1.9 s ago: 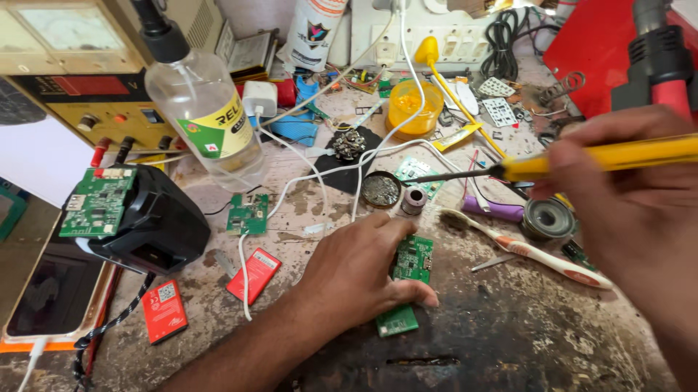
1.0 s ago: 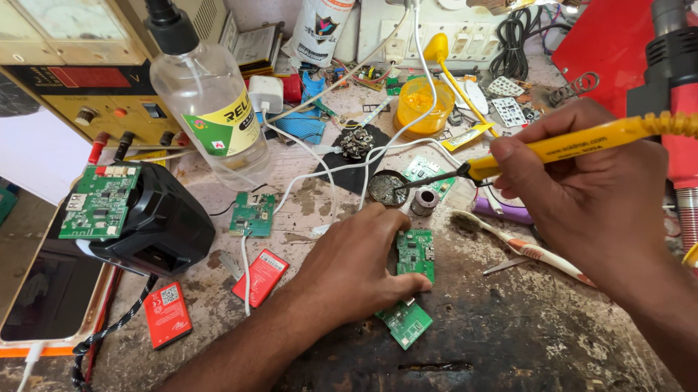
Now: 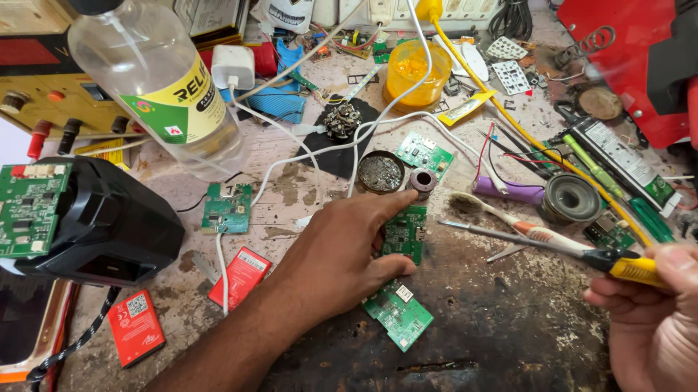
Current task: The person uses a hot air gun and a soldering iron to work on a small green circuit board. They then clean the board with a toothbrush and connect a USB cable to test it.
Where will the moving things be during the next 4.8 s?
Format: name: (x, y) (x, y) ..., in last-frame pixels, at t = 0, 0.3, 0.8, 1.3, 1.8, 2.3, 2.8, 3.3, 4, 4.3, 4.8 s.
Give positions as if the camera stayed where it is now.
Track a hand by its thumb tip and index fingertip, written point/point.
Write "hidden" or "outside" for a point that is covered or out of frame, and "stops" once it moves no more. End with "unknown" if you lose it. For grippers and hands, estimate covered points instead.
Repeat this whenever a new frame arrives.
yellow soldering iron: (627, 266) (619, 266) (618, 261) (617, 259) (612, 256) (616, 256) (614, 256) (613, 256) (620, 256) (620, 258) (614, 258)
right hand: (672, 268)/(650, 270) (664, 259)/(634, 270) (662, 250)/(631, 264) (662, 240)/(624, 266) (656, 240)/(620, 268) (663, 240)/(627, 267) (660, 240)/(620, 264) (660, 239)/(624, 265) (670, 244)/(631, 258) (668, 245)/(630, 260) (654, 250)/(627, 265)

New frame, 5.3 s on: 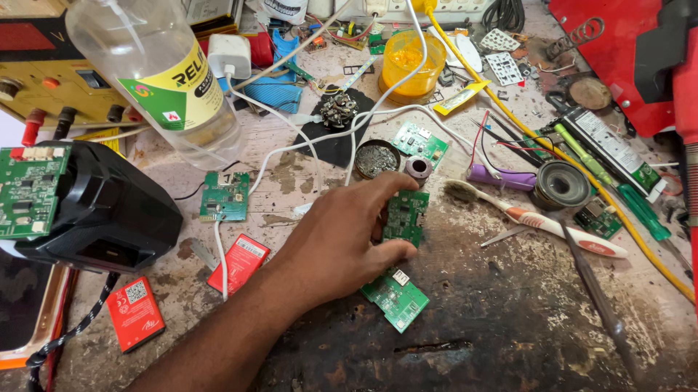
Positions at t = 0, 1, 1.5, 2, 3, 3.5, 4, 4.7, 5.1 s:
yellow soldering iron: (622, 343) (558, 166) (545, 168) (585, 201) (573, 264) (574, 267) (567, 267) stops
small green circuit board: (405, 217) (364, 176) (372, 206) (378, 203) stops
left hand: (410, 255)/(412, 190) (362, 205)/(361, 141) (367, 227)/(377, 164) (366, 228)/(380, 163) (374, 232)/(394, 168) (374, 232)/(394, 169) (374, 231)/(394, 168) (377, 231)/(398, 165) (369, 234)/(393, 168)
right hand: outside/(681, 293) (515, 152)/(524, 158) (494, 154)/(507, 158) (598, 202)/(590, 192) (585, 266)/(598, 255) (593, 286)/(599, 274) (586, 277)/(599, 268) (580, 285)/(596, 276) (577, 283)/(596, 278)

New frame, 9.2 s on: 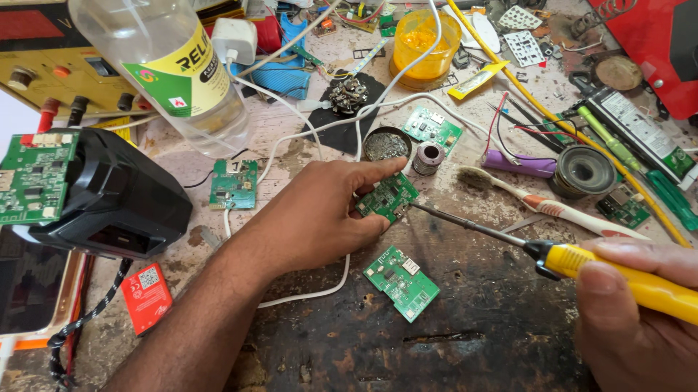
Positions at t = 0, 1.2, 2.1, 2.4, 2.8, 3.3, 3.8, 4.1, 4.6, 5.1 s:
yellow soldering iron: (580, 264) (676, 363) (640, 339) (563, 250) (546, 232) (560, 248) (565, 250) (554, 255) (677, 254) (637, 213)
small green circuit board: (401, 283) (401, 283) (401, 283) (405, 278) (445, 278) (441, 284) (442, 286) (441, 284) (439, 286) (433, 289)
left hand: (381, 224)/(405, 156) (387, 225)/(393, 164) (414, 322)/(374, 233) (418, 315)/(376, 231) (446, 328)/(433, 231) (447, 339)/(434, 242) (449, 344)/(439, 244) (452, 329)/(439, 245) (429, 294)/(422, 246) (443, 335)/(437, 252)
right hand: (593, 273)/(615, 269) (627, 319)/(654, 315) (579, 326)/(617, 309) (513, 287)/(543, 257) (487, 300)/(529, 247) (547, 281)/(519, 244) (549, 295)/(533, 243) (537, 271)/(527, 232) (696, 304)/(646, 282) (688, 231)/(651, 213)

